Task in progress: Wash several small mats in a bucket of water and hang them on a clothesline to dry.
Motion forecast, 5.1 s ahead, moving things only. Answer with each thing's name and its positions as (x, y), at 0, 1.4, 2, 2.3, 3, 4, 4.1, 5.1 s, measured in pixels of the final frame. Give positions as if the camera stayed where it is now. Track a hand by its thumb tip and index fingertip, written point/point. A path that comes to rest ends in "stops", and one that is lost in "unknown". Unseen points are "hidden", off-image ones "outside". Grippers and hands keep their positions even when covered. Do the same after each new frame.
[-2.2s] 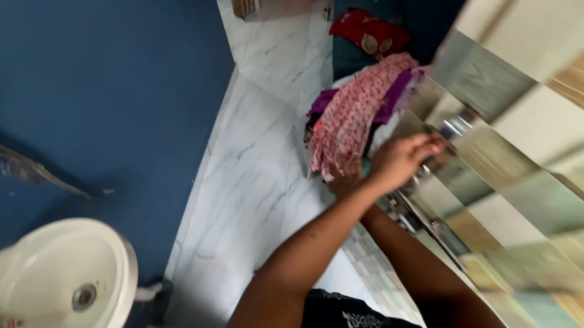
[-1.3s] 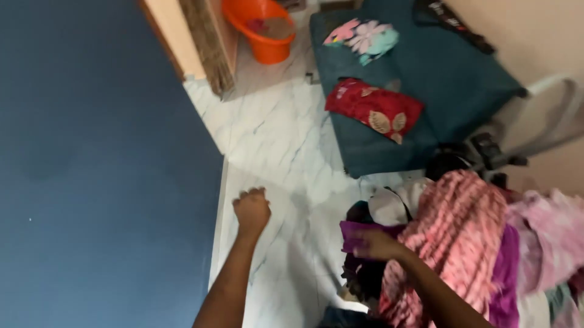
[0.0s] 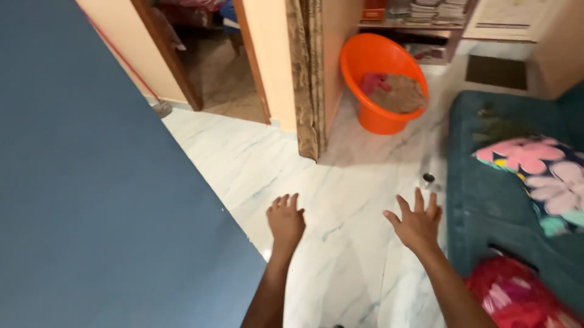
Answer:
left hand: (302, 212)/(297, 195) (216, 103)/(214, 102) (151, 82)/(150, 87) (129, 65)/(129, 70) (74, 70)/(61, 64) (31, 51)/(14, 42) (29, 51)/(11, 41) (70, 67)/(64, 69)
right hand: (384, 213)/(398, 198) (240, 86)/(234, 75) (172, 56)/(177, 58) (148, 47)/(154, 50) (99, 47)/(91, 40) (50, 45)/(44, 41) (50, 48)/(47, 45) (76, 68)/(73, 67)

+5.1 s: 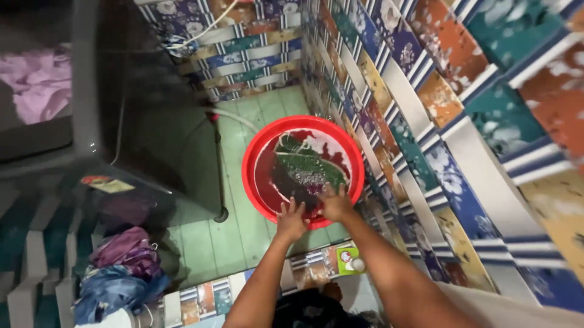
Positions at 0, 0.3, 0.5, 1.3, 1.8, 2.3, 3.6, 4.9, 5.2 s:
green oval mat with beige trim: (308, 168) (308, 168) (303, 168) (318, 147) (316, 177) (320, 195) (317, 169) (342, 107) (335, 152)
left hand: (310, 214)/(298, 195) (315, 210)/(312, 185) (316, 209)/(314, 185) (315, 144)/(313, 119) (310, 170)/(310, 166) (315, 206)/(310, 193) (319, 170)/(316, 167) (316, 159)/(313, 148) (292, 151)/(312, 145)
right hand: (318, 214)/(316, 194) (326, 198)/(320, 184) (324, 197)/(317, 184) (330, 121)/(319, 116) (325, 173)/(321, 164) (332, 196)/(321, 188) (339, 172)/(338, 172) (352, 79)/(352, 70) (350, 122)/(345, 124)

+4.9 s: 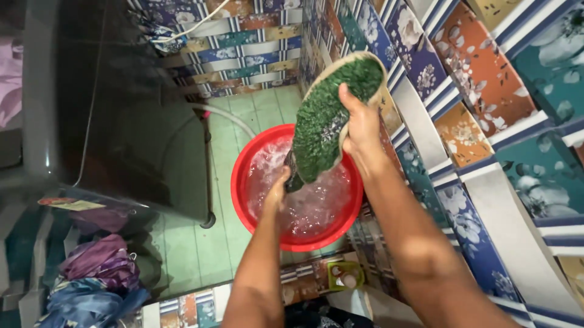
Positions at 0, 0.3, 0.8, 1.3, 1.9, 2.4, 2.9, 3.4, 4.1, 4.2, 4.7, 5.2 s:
green oval mat with beige trim: (330, 118) (320, 166) (302, 181) (314, 172) (313, 187) (298, 193) (322, 157) (315, 149) (313, 166) (318, 161) (301, 167) (314, 181)
left hand: (299, 172)/(298, 158) (273, 162)/(296, 155) (299, 152)/(280, 149) (354, 135)/(337, 126) (289, 179)/(289, 160) (297, 200)/(299, 192) (310, 161)/(307, 136) (314, 148)/(312, 119) (285, 161)/(286, 154) (303, 153)/(305, 152) (321, 144)/(316, 159) (308, 158)/(304, 151)
right hand: (340, 92)/(342, 80) (338, 135)/(333, 136) (320, 164)/(317, 162) (340, 156)/(332, 151) (336, 183)/(338, 163) (321, 206)/(318, 205) (338, 148)/(322, 140) (314, 155)/(311, 96) (311, 144)/(308, 136) (319, 141)/(322, 136) (323, 141)/(320, 150) (315, 162)/(317, 142)

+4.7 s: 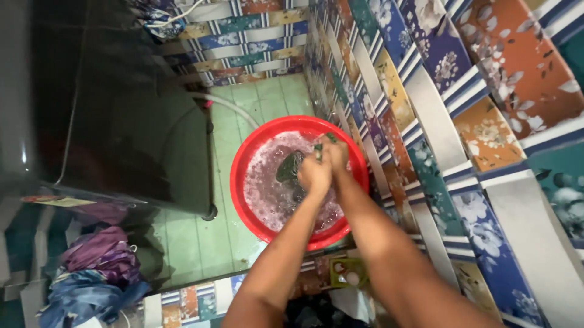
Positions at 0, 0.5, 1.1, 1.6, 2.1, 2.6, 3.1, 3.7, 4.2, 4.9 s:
green oval mat with beige trim: (301, 164) (315, 179) (324, 151) (319, 156) (311, 151) (316, 160) (318, 155) (313, 151) (294, 171) (304, 167)
left hand: (324, 140)/(318, 157) (310, 155)/(305, 147) (287, 162)/(289, 160) (299, 131)/(301, 129) (330, 125)/(320, 127) (315, 124)/(315, 126) (305, 159)/(298, 145) (328, 134)/(329, 134) (313, 118)/(311, 130) (296, 165)/(290, 156)
right hand: (326, 136)/(324, 145) (317, 159)/(319, 137) (334, 122)/(325, 116) (334, 125)/(329, 123) (320, 129)/(318, 129) (325, 131)/(328, 117) (318, 136)/(320, 128) (321, 124)/(309, 122) (317, 122)/(312, 136) (315, 162)/(322, 146)

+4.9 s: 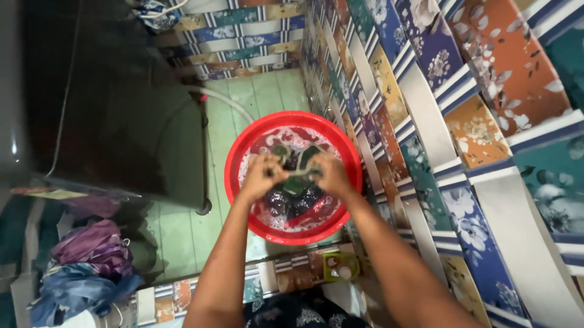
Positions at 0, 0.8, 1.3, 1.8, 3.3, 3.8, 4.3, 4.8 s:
green oval mat with beige trim: (297, 173) (294, 178) (292, 186) (294, 173) (284, 171) (298, 164) (299, 146) (295, 142)
left hand: (289, 171)/(283, 161) (279, 169)/(265, 159) (284, 171)/(283, 165) (295, 137)/(289, 124) (259, 154)/(267, 135) (310, 109)/(308, 100) (297, 191)/(268, 134) (286, 148)/(268, 126)
right hand: (310, 167)/(317, 151) (309, 200)/(299, 180) (294, 155)/(289, 160) (301, 119)/(289, 116) (301, 146)/(295, 137) (302, 139)/(296, 127) (315, 121)/(322, 98) (355, 134)/(379, 99)

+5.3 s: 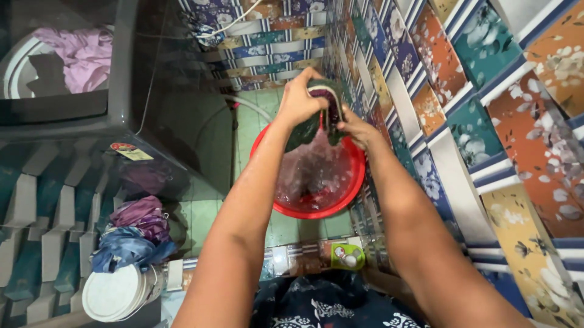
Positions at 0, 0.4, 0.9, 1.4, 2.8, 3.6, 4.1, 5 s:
green oval mat with beige trim: (319, 114) (329, 84) (317, 119) (306, 123) (321, 87) (310, 105) (308, 126) (300, 92)
left hand: (324, 103)/(319, 80) (329, 50)/(321, 34) (283, 119)/(293, 119) (256, 113)/(275, 100) (284, 70)/(295, 67) (330, 86)/(323, 77) (320, 90)/(317, 90) (274, 67)/(290, 59)
right hand: (329, 138)/(335, 92) (359, 107)/(321, 97) (315, 119)/(310, 121) (328, 121)/(310, 125) (322, 91)/(313, 104) (301, 108)/(301, 113) (293, 117)/(304, 110) (301, 102)/(296, 112)

